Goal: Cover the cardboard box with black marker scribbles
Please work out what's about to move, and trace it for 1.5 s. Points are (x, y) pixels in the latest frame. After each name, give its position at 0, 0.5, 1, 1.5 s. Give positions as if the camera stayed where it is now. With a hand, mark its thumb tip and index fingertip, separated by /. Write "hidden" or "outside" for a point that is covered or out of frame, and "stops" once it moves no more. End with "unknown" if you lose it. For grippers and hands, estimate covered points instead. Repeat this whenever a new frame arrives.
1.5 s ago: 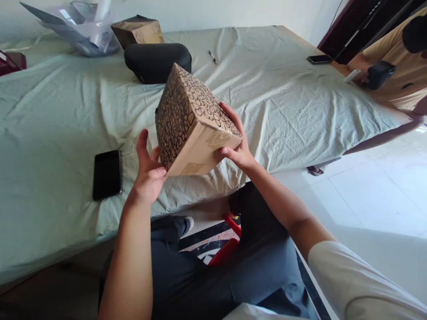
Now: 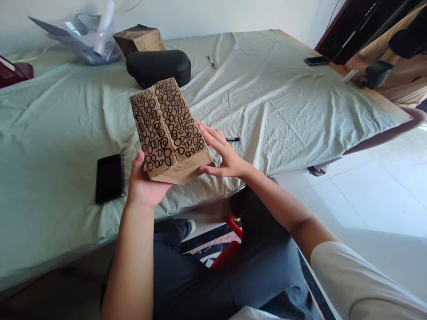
scribbled cardboard box: (170, 132) (162, 130) (183, 125) (183, 139)
left hand: (144, 146)/(166, 143) (129, 148)/(152, 138) (156, 158)/(161, 151) (177, 172)/(159, 135)
right hand: (200, 178)/(188, 130) (208, 144)/(199, 122) (218, 128)/(200, 139) (212, 148)/(199, 131)

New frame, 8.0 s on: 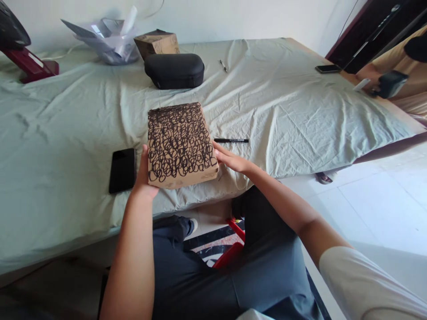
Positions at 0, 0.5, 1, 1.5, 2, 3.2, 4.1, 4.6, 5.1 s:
scribbled cardboard box: (181, 145) (175, 142) (182, 146) (181, 145) (183, 146) (174, 136) (171, 136) (165, 137) (164, 142)
black marker: (233, 140) (233, 140) (231, 139) (230, 140) (230, 139) (232, 143) (248, 150) (239, 115) (219, 157)
left hand: (146, 142)/(168, 144) (149, 143)/(158, 144) (156, 145)/(163, 145) (156, 146)/(163, 147) (160, 146)/(166, 146) (183, 156)/(145, 120) (205, 166)/(160, 133) (200, 162)/(154, 135) (209, 171)/(159, 149)
right hand: (212, 149)/(201, 139) (216, 147)/(212, 133) (226, 141)/(224, 139) (224, 139)/(222, 138) (223, 139)/(222, 137) (233, 145)/(230, 136) (235, 125)/(230, 127) (172, 92)/(186, 97) (191, 144)/(192, 138)

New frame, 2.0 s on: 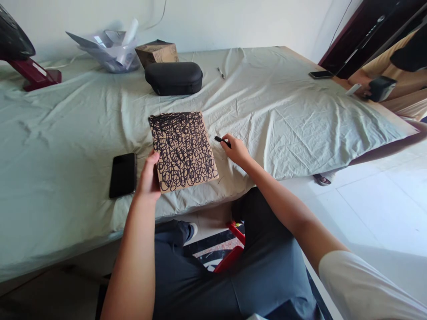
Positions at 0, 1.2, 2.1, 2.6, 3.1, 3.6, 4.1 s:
scribbled cardboard box: (183, 150) (174, 141) (171, 141) (166, 142) (164, 147) (167, 144) (167, 142)
black marker: (228, 143) (230, 147) (245, 154) (233, 124) (217, 160) (217, 155) (222, 155)
black marker cap: (218, 139) (216, 149) stops
left hand: (160, 151)/(166, 150) (183, 160)/(146, 127) (204, 169)/(160, 139) (199, 166)/(154, 140) (208, 174)/(159, 154) (207, 170)/(161, 148) (207, 170)/(161, 146)
right hand: (222, 143)/(220, 141) (231, 149)/(228, 140) (232, 130)/(227, 133) (174, 105)/(187, 107) (190, 149)/(191, 143) (189, 143)/(187, 140) (188, 146)/(192, 142)

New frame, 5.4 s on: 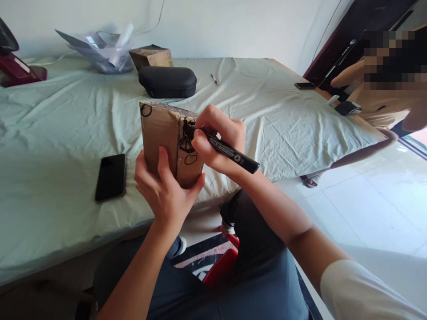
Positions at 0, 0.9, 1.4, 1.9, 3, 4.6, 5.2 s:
scribbled cardboard box: (171, 142) (155, 143) (158, 141) stops
black marker: (225, 149) (232, 107) (227, 135) (220, 146) (210, 155) (220, 135) (222, 147)
black marker cap: (209, 151) (209, 151) (209, 151) (209, 151) (199, 158) (220, 151) (210, 142)
left hand: (205, 174)/(162, 149) (183, 167)/(139, 139) (183, 161)/(142, 133) (183, 162)/(143, 131) (183, 165)/(142, 132) stops
right hand: (190, 134)/(198, 138) (219, 101)/(215, 101) (223, 134)/(219, 123) (227, 149)/(219, 146) (217, 155)/(206, 155) (216, 114)/(210, 135) (205, 144)/(205, 145)

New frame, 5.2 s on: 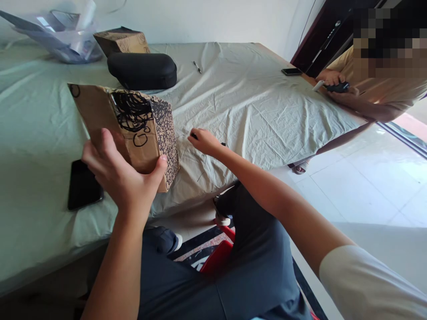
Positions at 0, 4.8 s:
scribbled cardboard box: (129, 135) (145, 132)
right hand: (190, 138)/(190, 139) (186, 159)/(170, 107)

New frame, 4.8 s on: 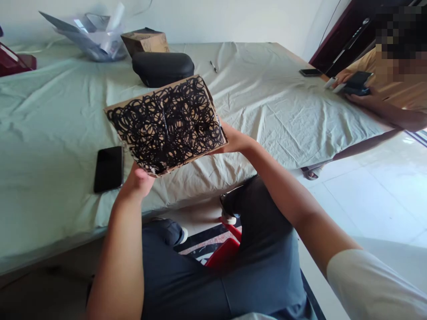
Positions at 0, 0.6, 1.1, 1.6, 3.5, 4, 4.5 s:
scribbled cardboard box: (167, 126) (171, 127) (171, 124) (172, 119) (143, 132) (137, 129) (136, 126)
black marker: hidden hidden hidden hidden (227, 139) (227, 114) (203, 153)

